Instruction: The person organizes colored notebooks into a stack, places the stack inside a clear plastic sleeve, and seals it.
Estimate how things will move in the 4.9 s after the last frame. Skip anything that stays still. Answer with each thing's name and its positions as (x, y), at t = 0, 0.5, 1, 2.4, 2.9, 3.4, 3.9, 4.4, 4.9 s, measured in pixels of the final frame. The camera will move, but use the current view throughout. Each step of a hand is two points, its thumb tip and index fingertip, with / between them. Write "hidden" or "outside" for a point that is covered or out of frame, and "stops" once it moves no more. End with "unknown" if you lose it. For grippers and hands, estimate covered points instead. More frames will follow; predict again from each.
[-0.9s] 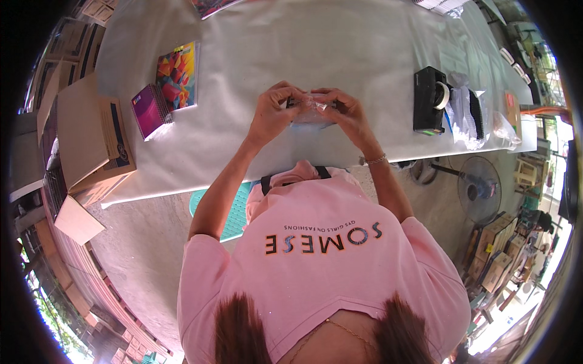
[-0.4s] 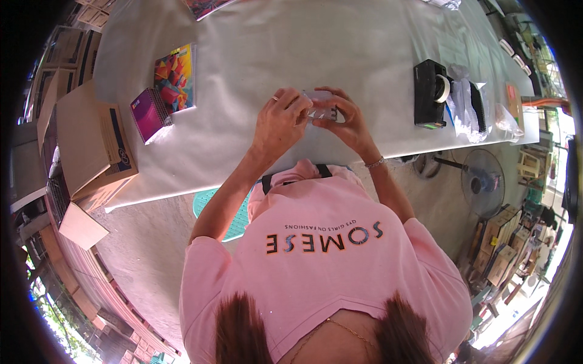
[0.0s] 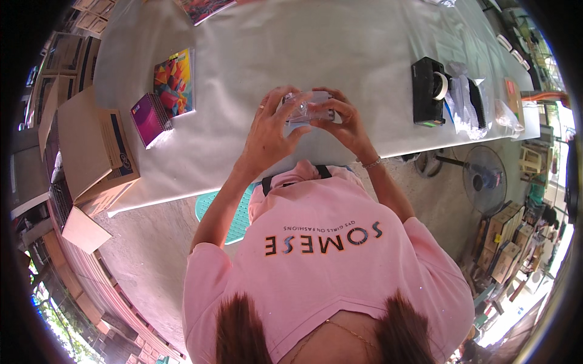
left hand: (301, 116)/(307, 105) (297, 120)/(301, 120) (297, 121)/(303, 122) (296, 120)/(303, 120) (299, 125)/(301, 126) (301, 130)/(304, 125) (300, 128)/(306, 125) (303, 133)/(320, 104) (316, 128)/(322, 96)
right hand: (312, 125)/(311, 109) (374, 108)/(388, 93) (440, 110)/(435, 114) (379, 128)/(377, 133) (310, 118)/(311, 129) (310, 118)/(311, 130) (314, 123)/(316, 135) (317, 122)/(316, 130) (317, 123)/(324, 132)

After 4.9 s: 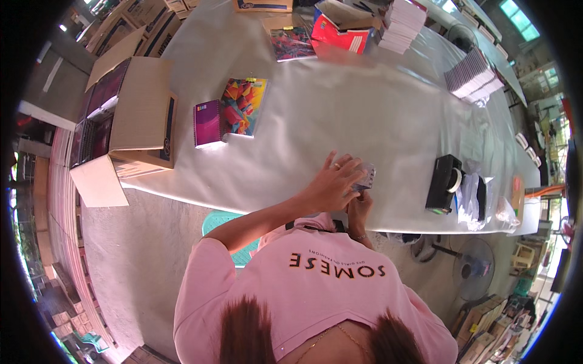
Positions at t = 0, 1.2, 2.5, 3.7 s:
plastic-wrapped stack of small spiral notebooks: (355, 177) (188, 119) (200, 115) (179, 122)
left hand: (352, 192)/(366, 168) (215, 134)/(196, 124) (220, 126)/(176, 134) (248, 120)/(231, 111)
right hand: (350, 188)/(352, 197) (354, 187)/(357, 199) (352, 187)/(355, 200) (346, 176)/(348, 186)

